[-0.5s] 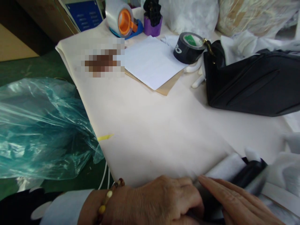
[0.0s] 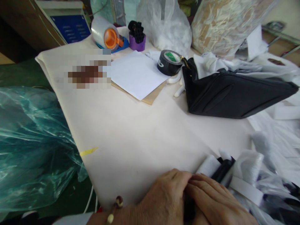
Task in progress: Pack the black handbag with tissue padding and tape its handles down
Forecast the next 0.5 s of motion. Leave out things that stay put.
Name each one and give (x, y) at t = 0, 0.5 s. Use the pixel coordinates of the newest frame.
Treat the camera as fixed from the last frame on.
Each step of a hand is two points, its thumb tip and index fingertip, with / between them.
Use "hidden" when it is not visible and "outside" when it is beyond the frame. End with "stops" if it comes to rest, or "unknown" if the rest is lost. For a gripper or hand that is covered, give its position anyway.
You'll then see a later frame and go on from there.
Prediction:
black handbag with tissue-wrapped straps: (239, 200) (252, 215)
left hand: (185, 198)/(195, 182) (206, 171)/(210, 159)

